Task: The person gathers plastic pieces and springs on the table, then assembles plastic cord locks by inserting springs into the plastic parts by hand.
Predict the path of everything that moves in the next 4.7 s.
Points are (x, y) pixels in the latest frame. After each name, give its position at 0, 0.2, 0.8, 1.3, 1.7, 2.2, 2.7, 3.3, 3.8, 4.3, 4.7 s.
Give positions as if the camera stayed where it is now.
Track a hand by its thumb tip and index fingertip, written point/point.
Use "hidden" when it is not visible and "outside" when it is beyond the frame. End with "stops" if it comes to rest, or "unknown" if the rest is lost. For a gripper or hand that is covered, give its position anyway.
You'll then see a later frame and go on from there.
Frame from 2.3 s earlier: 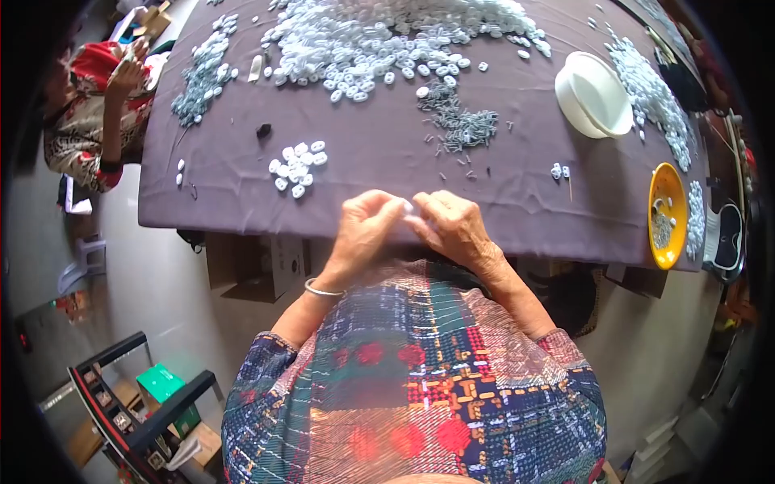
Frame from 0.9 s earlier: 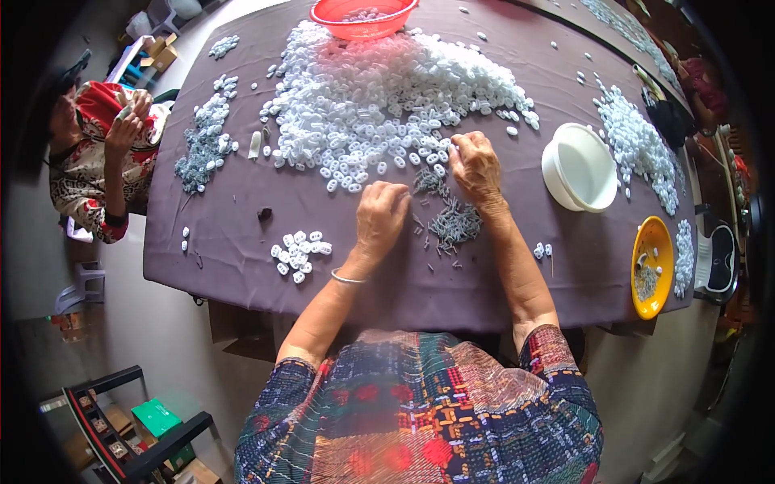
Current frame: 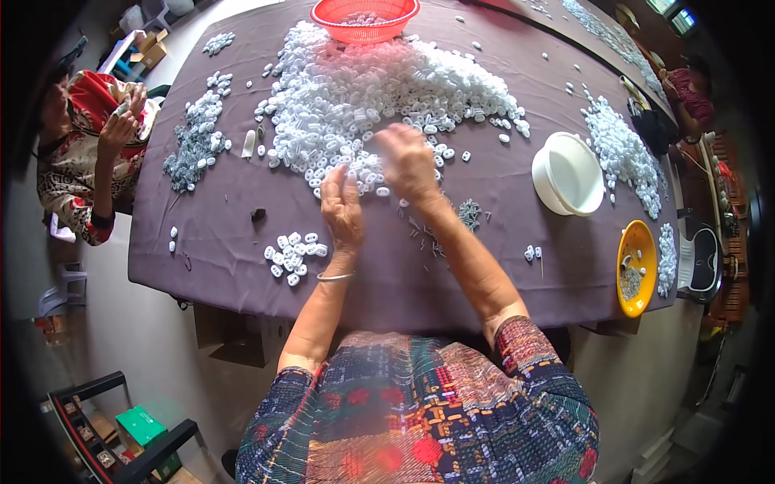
handful of white plastic shells: (373, 160) (377, 166) (379, 155) (365, 199) (390, 232) (393, 216) (384, 215) stops
left hand: (345, 180)/(343, 167) (382, 194)/(376, 178) (368, 174)/(361, 159) (336, 168)/(335, 158) (378, 204)/(364, 183) (408, 251)/(402, 215) (391, 256)/(399, 232) (410, 260)/(414, 233) (390, 265)/(395, 248) (384, 264)/(383, 245) (390, 253)/(388, 241)
right hand: (385, 153)/(381, 135) (453, 120)/(455, 114) (383, 124)/(392, 114) (357, 196)/(359, 180) (423, 210)/(423, 193) (438, 240)/(433, 233) (438, 227)/(434, 218) (434, 230)/(429, 216) (429, 233)/(430, 223) (416, 222)/(412, 213) (448, 231)/(446, 224)

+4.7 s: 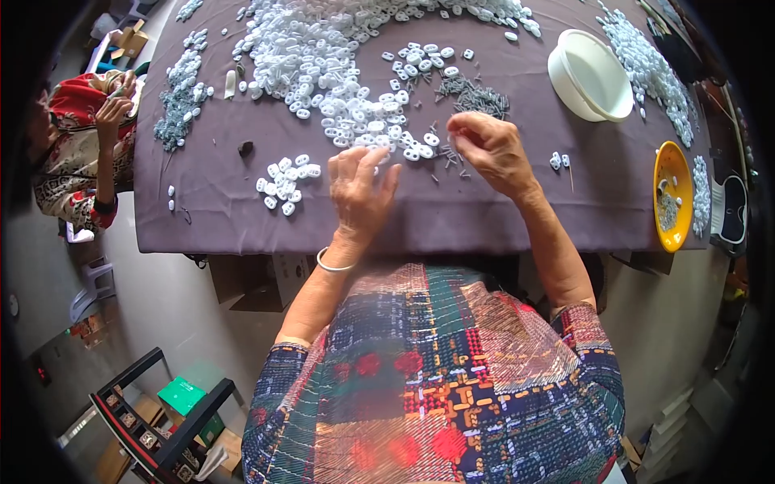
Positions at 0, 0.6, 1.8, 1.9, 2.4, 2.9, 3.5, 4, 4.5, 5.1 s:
small white cord lock plunger: (452, 133) (473, 173) (423, 184) (422, 184) (421, 189) (418, 190) (410, 195) (414, 188) stops
left hand: (392, 166)/(386, 151) (426, 181)/(430, 173) (413, 196)/(405, 177) (414, 196)/(404, 177) (412, 198)/(401, 177) (411, 197)/(402, 184) (406, 201)/(396, 185) (405, 199)/(398, 184) (407, 198)/(406, 193) (403, 194)/(399, 187)
right hand: (455, 134)/(451, 126) (476, 174)/(477, 172) (431, 184)/(425, 184) (430, 186)/(424, 186) (428, 190)/(423, 189) (426, 190)/(420, 193) (415, 194)/(411, 197) (420, 187)/(414, 190) stops

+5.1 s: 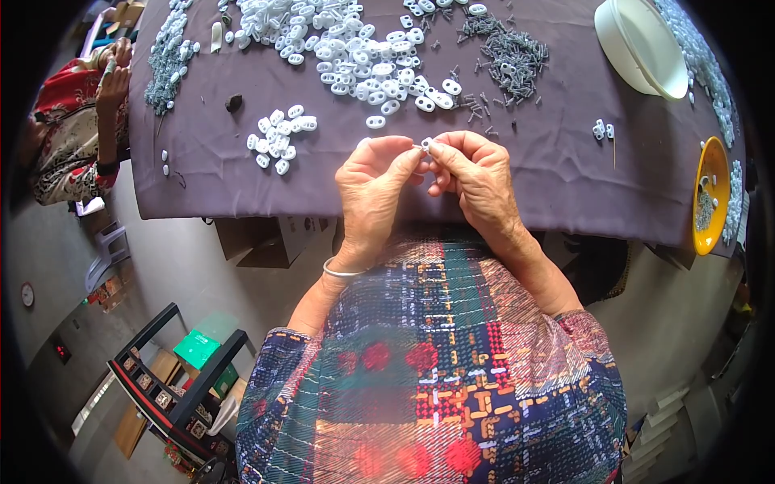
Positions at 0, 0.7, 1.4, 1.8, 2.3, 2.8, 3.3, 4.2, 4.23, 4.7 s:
left hand: (414, 151)/(409, 142) (413, 156)/(408, 147) (411, 154)/(406, 136) (409, 153)/(413, 150) (416, 153)/(419, 155) (415, 153)/(418, 155) (419, 152)/(421, 152) (421, 159)/(419, 149) (420, 158)/(419, 149) (423, 157)/(425, 157)

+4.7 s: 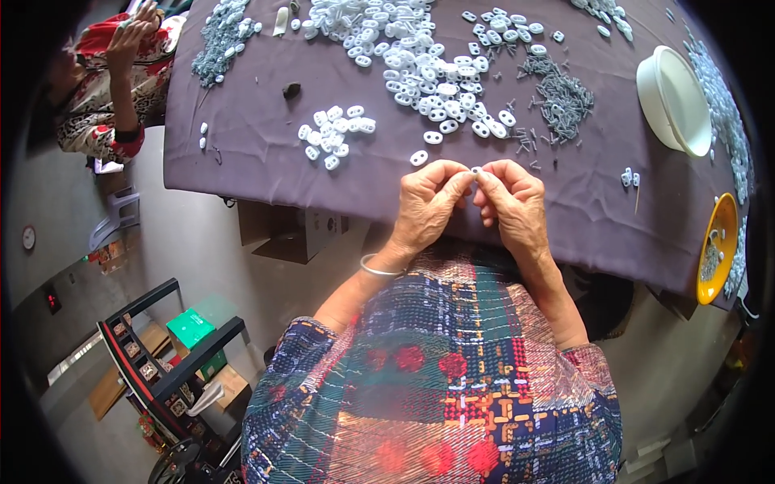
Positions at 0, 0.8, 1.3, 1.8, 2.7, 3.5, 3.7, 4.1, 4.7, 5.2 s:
small white cord lock plunger: (476, 172) (478, 167) (481, 168) (484, 167) (474, 180) (470, 180) (467, 182) stops
white oval two-hole cord lock shell: (432, 137) (439, 150) (443, 158) (451, 174) (455, 186) stops
left hand: (470, 177)/(471, 177) (440, 133)/(425, 124) (433, 158)/(438, 144) (437, 174)/(444, 163) (446, 186)/(451, 172) (448, 187)/(453, 176) stops
right hand: (479, 171)/(476, 176) (481, 167)/(478, 172) (483, 168)/(481, 173) (487, 168)/(484, 171) (479, 179)/(474, 183) (472, 180)/(470, 181) (470, 183)/(466, 183) stops

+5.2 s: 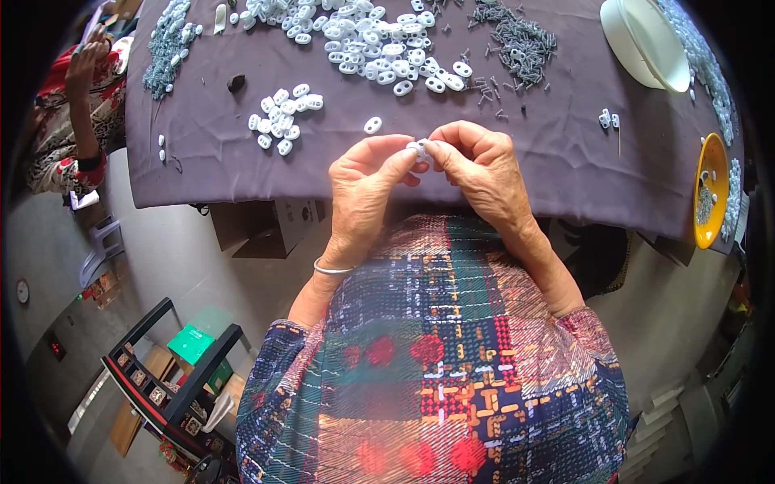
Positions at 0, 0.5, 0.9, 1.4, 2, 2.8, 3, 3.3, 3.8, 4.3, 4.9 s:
white oval two-hole cord lock shell: (417, 151) (417, 156) (420, 157) (423, 153) (430, 139) (430, 142) (429, 142) (426, 140) stops
left hand: (410, 152)/(412, 143) (414, 157)/(413, 148) (417, 158)/(416, 150) (420, 154)/(419, 145) (414, 136)/(418, 129) (413, 141)/(419, 136) (412, 141)/(418, 134) (410, 141)/(414, 133) (414, 144)/(413, 136) (414, 141)/(413, 132) (407, 139)/(411, 132)
right hand: (427, 144)/(427, 146) (430, 149)/(431, 154) (434, 151)/(433, 158) (431, 148)/(430, 155) (434, 148)/(437, 129) (435, 154)/(439, 144) (435, 153)/(439, 143) (430, 148)/(433, 138) (426, 151)/(430, 143) (426, 148)/(433, 132) (425, 148)/(429, 142)

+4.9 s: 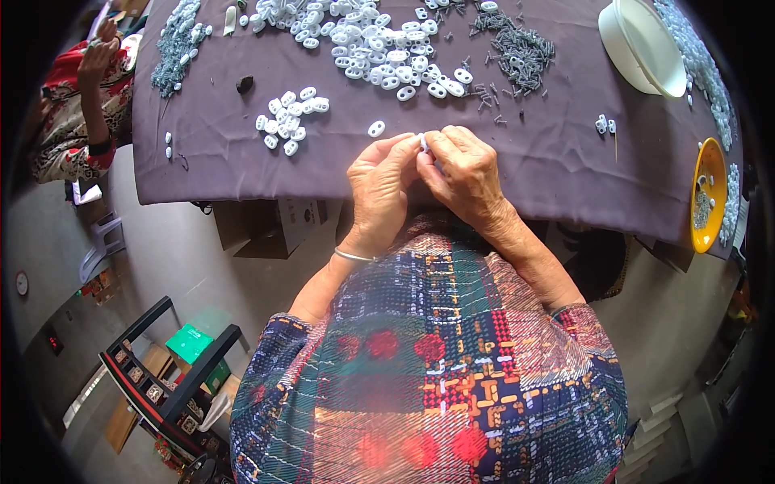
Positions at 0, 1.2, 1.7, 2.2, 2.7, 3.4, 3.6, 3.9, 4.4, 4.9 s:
small white cord lock plunger: (423, 142) (419, 142) (418, 161) (404, 197) (405, 203) (404, 206) (404, 204) (403, 205) (403, 208) (407, 195)
white oval two-hole cord lock shell: (424, 144) (421, 144) (420, 163) (406, 198) (407, 205) (406, 207) (406, 206) (405, 207) (405, 210) (410, 197)
left hand: (409, 143)/(413, 136) (400, 140)/(409, 136) (407, 157)/(414, 173) (393, 192)/(398, 205) (395, 198)/(399, 211) (392, 195)/(400, 210) (393, 195)/(399, 209) (394, 201)/(396, 215) (395, 202)/(394, 217) (395, 188)/(404, 197)
right hand: (426, 152)/(430, 145) (425, 152)/(426, 131) (422, 173)/(425, 158) (410, 207)/(411, 191) (411, 213)/(409, 197) (411, 215)/(407, 199) (410, 213)/(407, 197) (410, 215)/(409, 202) (411, 216)/(410, 205) (416, 204)/(414, 188)

